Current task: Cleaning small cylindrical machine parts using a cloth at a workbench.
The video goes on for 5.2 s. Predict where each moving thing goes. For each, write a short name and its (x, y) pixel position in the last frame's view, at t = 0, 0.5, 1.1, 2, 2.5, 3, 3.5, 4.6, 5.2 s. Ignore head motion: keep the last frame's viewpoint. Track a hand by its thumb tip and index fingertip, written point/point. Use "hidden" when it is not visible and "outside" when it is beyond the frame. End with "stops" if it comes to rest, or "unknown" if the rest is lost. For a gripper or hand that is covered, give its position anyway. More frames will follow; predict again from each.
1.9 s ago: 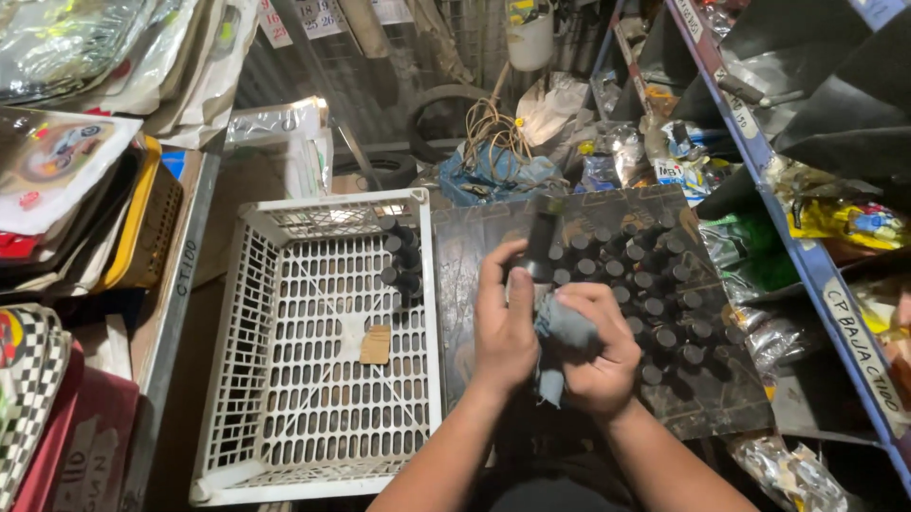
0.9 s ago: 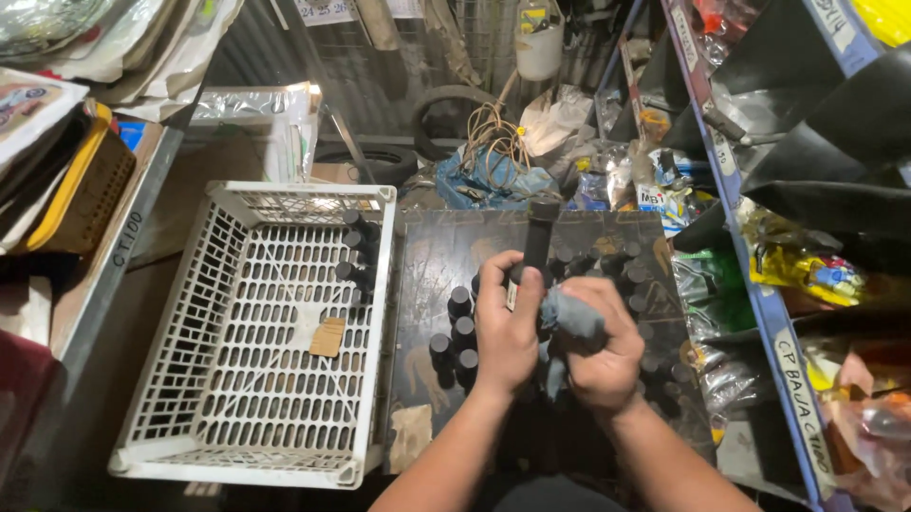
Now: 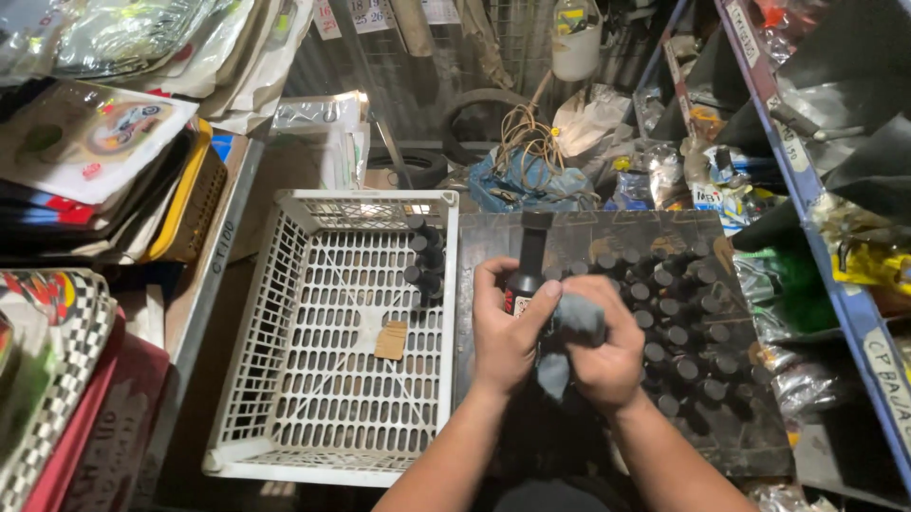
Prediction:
blue-gray cloth: (572, 324) (574, 317) (696, 299) (592, 313) (560, 347) (666, 359) (714, 344) (587, 317) (662, 344)
small black capped bottle: (525, 282) (528, 281) (642, 283) (555, 281) (527, 287) (628, 292) (681, 316) (555, 300) (621, 291)
left hand: (557, 288)/(521, 265) (552, 291)/(525, 271) (657, 286)/(637, 271) (547, 292)/(556, 275) (534, 287)/(533, 278) (620, 291)/(631, 291) (710, 341)/(672, 307) (550, 307)/(557, 291) (614, 294)/(613, 277)
right hand: (551, 313)/(558, 292) (552, 305)/(560, 292) (668, 304)/(683, 276) (570, 325)/(589, 288) (542, 362)/(553, 320) (642, 369)/(649, 338) (695, 338)/(706, 313) (577, 319)/(619, 278) (649, 361)/(661, 313)

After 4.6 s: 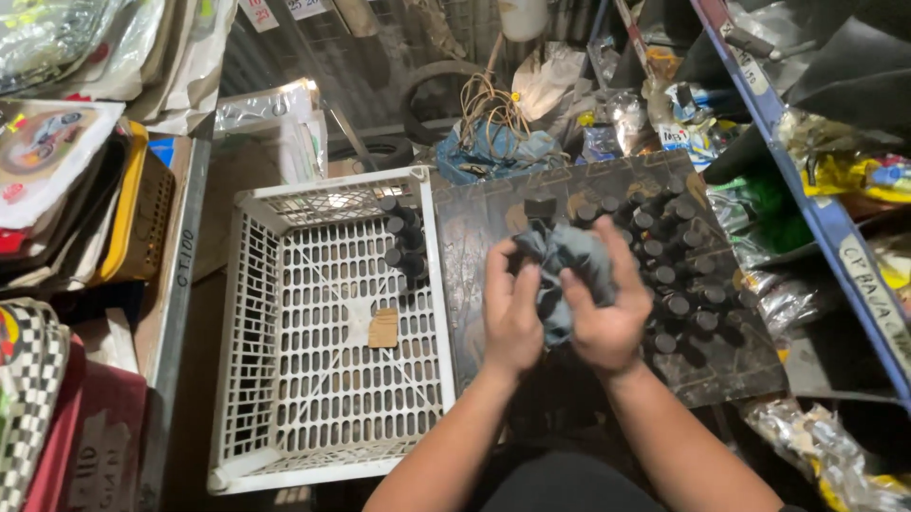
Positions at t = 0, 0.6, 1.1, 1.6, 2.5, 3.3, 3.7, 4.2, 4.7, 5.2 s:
blue-gray cloth: (572, 267) (650, 282) (686, 261) (596, 285) (605, 283) (657, 278) (582, 293) (577, 291) (642, 276) (722, 273)
small black capped bottle: (538, 256) (602, 236) (634, 247) (544, 254) (565, 253) (597, 246) (540, 250) (531, 265) (590, 267) (670, 257)
left hand: (534, 263)/(538, 247) (596, 240)/(593, 224) (660, 264)/(627, 239) (553, 257)/(536, 244) (576, 254)/(566, 242) (627, 247)/(588, 230) (547, 246)/(542, 237) (553, 268)/(528, 256) (617, 272)/(584, 258) (685, 264)/(673, 247)
right hand: (562, 272)/(598, 222) (640, 301)/(645, 251) (672, 292)/(669, 226) (577, 304)/(581, 276) (601, 289)/(607, 259) (633, 281)/(647, 254) (566, 302)/(580, 274) (568, 297)/(577, 272) (616, 278)/(643, 253) (712, 292)/(708, 254)

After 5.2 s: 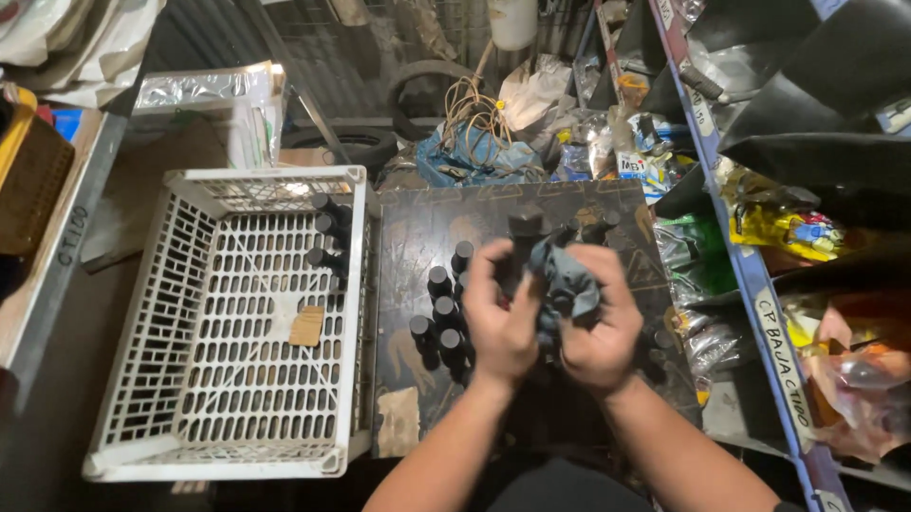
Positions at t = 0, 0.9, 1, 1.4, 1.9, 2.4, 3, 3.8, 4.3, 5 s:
blue-gray cloth: (565, 286) (432, 308) (424, 315) (433, 314) (536, 301) (566, 293) (460, 306) (454, 304) (540, 300) (526, 282)
small black capped bottle: (521, 265) (417, 263) (408, 262) (429, 264) (501, 267) (522, 277) (440, 268) (445, 269) (508, 262) (489, 262)
left hand: (531, 274)/(528, 255) (396, 257)/(402, 256) (383, 255)/(384, 244) (392, 259)/(410, 263) (526, 281)/(487, 256) (550, 287)/(519, 263) (441, 265)/(417, 243) (424, 265)/(418, 258) (525, 259)/(509, 255) (486, 258)/(483, 233)
right hand: (548, 304)/(560, 266) (424, 324)/(427, 276) (412, 319)/(417, 291) (428, 308)/(427, 290) (527, 284)/(509, 286) (549, 286)/(541, 282) (446, 293)/(433, 295) (443, 290)/(439, 285) (528, 286)/(519, 301) (501, 292)/(518, 304)

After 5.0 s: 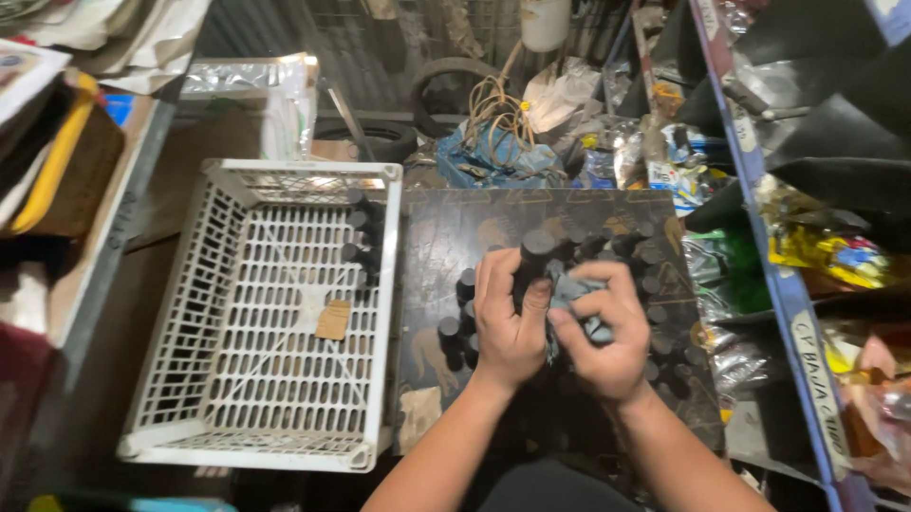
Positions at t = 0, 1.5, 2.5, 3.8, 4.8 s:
blue-gray cloth: (578, 302) (345, 305) (470, 306) (617, 320) (473, 344)
small black capped bottle: (532, 276) (350, 293) (363, 288) stops
small black capped bottle: (467, 287) hidden (446, 295) (605, 288) (441, 285)
left hand: (545, 276)/(541, 250) (325, 304)/(319, 277) (459, 299)/(449, 284) (590, 283)/(578, 233) (455, 278)/(455, 275)
right hand: (551, 309)/(567, 323) (328, 299)/(338, 276) (455, 303)/(465, 282) (594, 325)/(612, 306) (448, 350)/(458, 337)

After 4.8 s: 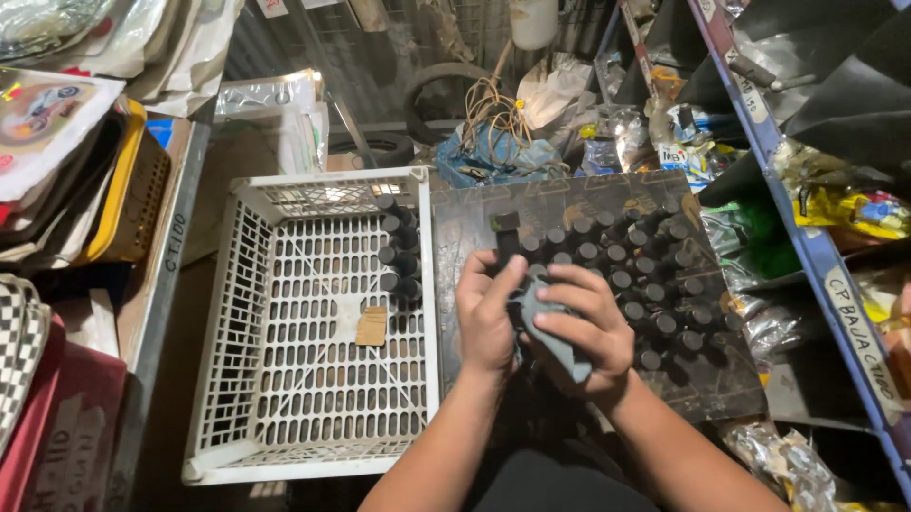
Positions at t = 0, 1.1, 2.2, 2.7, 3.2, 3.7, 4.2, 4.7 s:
blue-gray cloth: (548, 321) (617, 320) (616, 273) (549, 288) (597, 323) (680, 319) (676, 302) (565, 299)
small black capped bottle: (508, 267) (564, 261) (576, 262) (506, 249) (548, 265) (634, 275) (618, 267) (512, 254)
left hand: (512, 262)/(509, 260) (552, 251)/(563, 249) (586, 268)/(585, 263) (499, 242)/(512, 244) (540, 249)/(556, 253) (641, 266)/(653, 264) (625, 271)/(619, 262) (523, 257)/(515, 242)
right hand: (522, 331)/(534, 317) (597, 331)/(602, 294) (594, 270)/(615, 243) (529, 310)/(539, 265) (573, 330)/(574, 308) (673, 321)/(678, 295) (662, 299)/(661, 270) (551, 309)/(553, 271)

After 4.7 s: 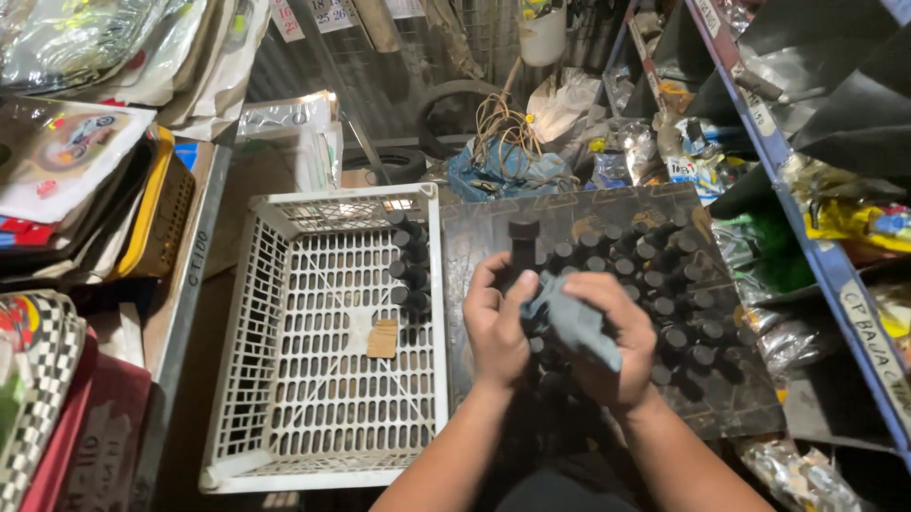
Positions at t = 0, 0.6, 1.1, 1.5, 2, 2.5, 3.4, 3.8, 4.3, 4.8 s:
blue-gray cloth: (572, 317) (587, 308) (710, 298) (701, 310) (588, 319) (571, 306) (704, 308) (640, 311) (556, 338) (612, 359)
small black capped bottle: (521, 273) (543, 270) (640, 275) (642, 272) (540, 271) (527, 273) (631, 277) (579, 284) (521, 291) (561, 287)
left hand: (532, 276)/(524, 262) (550, 273)/(538, 261) (670, 285)/(628, 264) (642, 278)/(639, 268) (545, 270)/(549, 259) (525, 273)/(535, 266) (659, 287)/(634, 270) (573, 288)/(580, 271) (516, 290)/(523, 282) (561, 290)/(563, 281)
right hand: (559, 327)/(561, 290) (559, 311)/(577, 276) (679, 305)/(694, 267) (666, 307)/(682, 276) (564, 319)/(576, 290) (570, 356)/(562, 278) (673, 317)/(684, 281) (620, 311)/(624, 278) (524, 338)/(549, 305) (574, 352)/(594, 321)

